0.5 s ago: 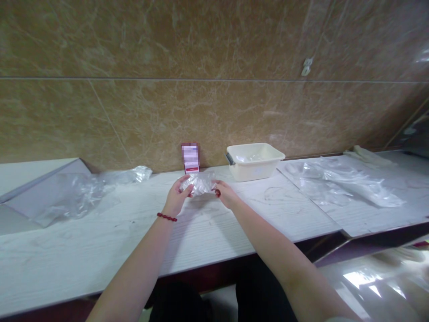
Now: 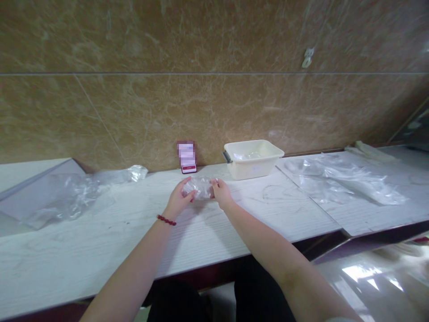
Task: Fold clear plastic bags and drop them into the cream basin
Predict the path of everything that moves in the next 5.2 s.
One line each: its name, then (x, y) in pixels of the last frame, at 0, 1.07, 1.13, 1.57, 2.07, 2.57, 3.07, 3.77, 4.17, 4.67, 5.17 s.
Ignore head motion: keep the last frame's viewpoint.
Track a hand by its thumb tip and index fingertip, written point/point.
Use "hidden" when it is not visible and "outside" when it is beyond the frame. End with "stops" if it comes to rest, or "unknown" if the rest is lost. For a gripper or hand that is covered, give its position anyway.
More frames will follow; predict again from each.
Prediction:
clear plastic bag: (199, 188) (209, 164) (220, 150) (251, 150) (248, 152) (245, 154) (241, 156) hidden hidden hidden hidden
clear plastic bag: hidden hidden hidden hidden hidden hidden hidden (80, 191) (91, 188) (98, 187) (108, 185)
left hand: (197, 192)/(192, 178) (197, 192)/(191, 173) (197, 193)/(193, 174) (198, 195)/(195, 176) (197, 196)/(199, 178) (198, 198)/(204, 189) (193, 194)/(198, 188) (114, 185)/(109, 180) (118, 179)/(117, 180) unknown
right hand: (211, 179)/(210, 183) (218, 154)/(220, 154) (225, 143)/(227, 142) (256, 141)/(256, 142) unknown

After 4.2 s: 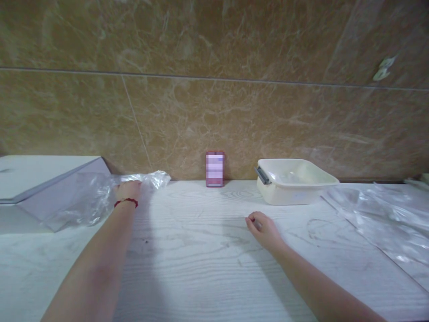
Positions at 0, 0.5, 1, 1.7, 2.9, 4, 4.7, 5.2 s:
clear plastic bag: (114, 191) (122, 193) (136, 197) (236, 247) (248, 253) (229, 193) (227, 210) (230, 246)
right hand: (248, 219)/(249, 225) (251, 218)/(252, 225) (246, 220)/(245, 222) (234, 204)/(233, 205) (237, 210)/(241, 210) (239, 167)/(238, 166) (248, 198)/(243, 195) (253, 260)/(243, 259)

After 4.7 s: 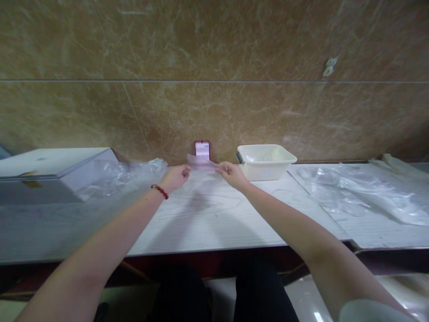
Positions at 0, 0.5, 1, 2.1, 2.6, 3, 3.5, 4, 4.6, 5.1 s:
clear plastic bag: (203, 177) (207, 203) (210, 199) (206, 202) (207, 201) (202, 200) (198, 200) (199, 200) stops
left hand: (189, 177)/(191, 171) (182, 200)/(188, 199) (219, 218)/(213, 199) (194, 194)/(191, 184) (207, 194)/(208, 185) (188, 180)/(185, 175) (183, 191)/(182, 193) (192, 196)/(188, 189) (192, 203)/(193, 194) (191, 208)/(187, 200)
right hand: (218, 170)/(216, 168) (222, 211)/(217, 212) (219, 192)/(215, 186) (218, 220)/(218, 203) (206, 218)/(206, 202) (205, 213)/(205, 199) (200, 201)/(197, 202) (199, 202)/(194, 202) (200, 195)/(196, 185) (206, 196)/(202, 196)

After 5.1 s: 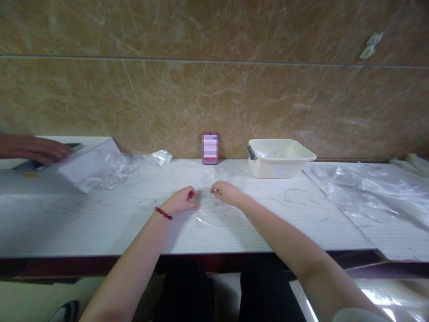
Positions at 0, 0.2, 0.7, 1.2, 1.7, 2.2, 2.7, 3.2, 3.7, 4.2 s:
clear plastic bag: (210, 198) (209, 197) (210, 197) (210, 198) (209, 197) (208, 196) (210, 197) (218, 197) (227, 190) (229, 188)
left hand: (199, 206)/(194, 197) (199, 202)/(197, 196) (201, 203)/(197, 196) (203, 198)/(202, 196) (203, 201)/(206, 194) (203, 204)/(204, 193) (202, 204)/(204, 193) (202, 202)/(204, 192) (219, 195)/(221, 186) (232, 201)/(230, 189)
right hand: (215, 193)/(211, 193) (211, 200)/(207, 193) (209, 192)/(207, 191) (217, 198)/(213, 198) (218, 196)/(211, 197) (220, 196)/(214, 198) (224, 196)/(218, 198) (243, 182)/(241, 180) (240, 180)/(239, 181) (234, 179)/(238, 168)

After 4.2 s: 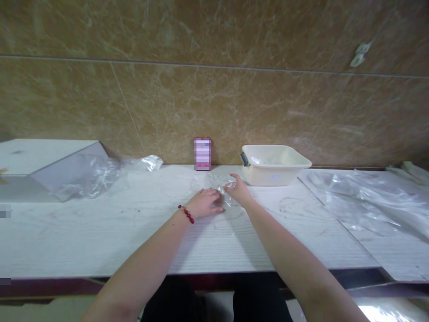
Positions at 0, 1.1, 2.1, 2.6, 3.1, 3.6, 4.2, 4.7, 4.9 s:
clear plastic bag: (220, 197) (220, 199) (215, 204) (219, 206) (219, 205) (216, 204) (214, 204) (208, 207) (205, 218)
left hand: (222, 212)/(221, 198) (229, 211)/(229, 197) (207, 190)/(210, 190) (216, 204)/(218, 198) (215, 204)/(218, 198) (213, 201)/(214, 197) (211, 198)/(214, 194) (195, 188)/(198, 184) (189, 235)/(200, 207)
right hand: (225, 187)/(230, 175) (230, 186)/(231, 187) (227, 196)/(223, 195) (228, 200)/(226, 193) (230, 189)/(226, 183) (226, 182)/(223, 181) (227, 196)/(224, 191) (220, 231)/(219, 230) (222, 231)/(218, 230)

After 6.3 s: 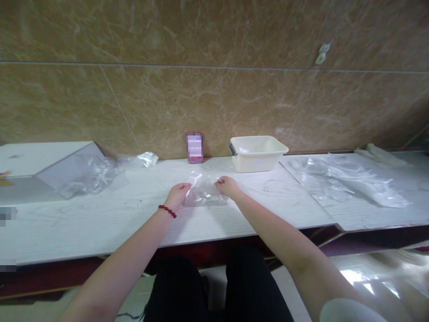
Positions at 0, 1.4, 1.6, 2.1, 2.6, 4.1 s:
clear plastic bag: (204, 190) (211, 194) (212, 194) (208, 195) (203, 195) (209, 174)
left hand: (193, 185)/(193, 187) (212, 202)/(210, 189) (212, 205)/(210, 190) (206, 197)/(205, 187) (205, 201)/(199, 189) (198, 171)/(205, 171)
right hand: (215, 184)/(217, 186) (217, 195)/(221, 191) (221, 201)/(223, 194) (211, 189)/(208, 184) (206, 198)/(207, 185) (225, 163)/(217, 168)

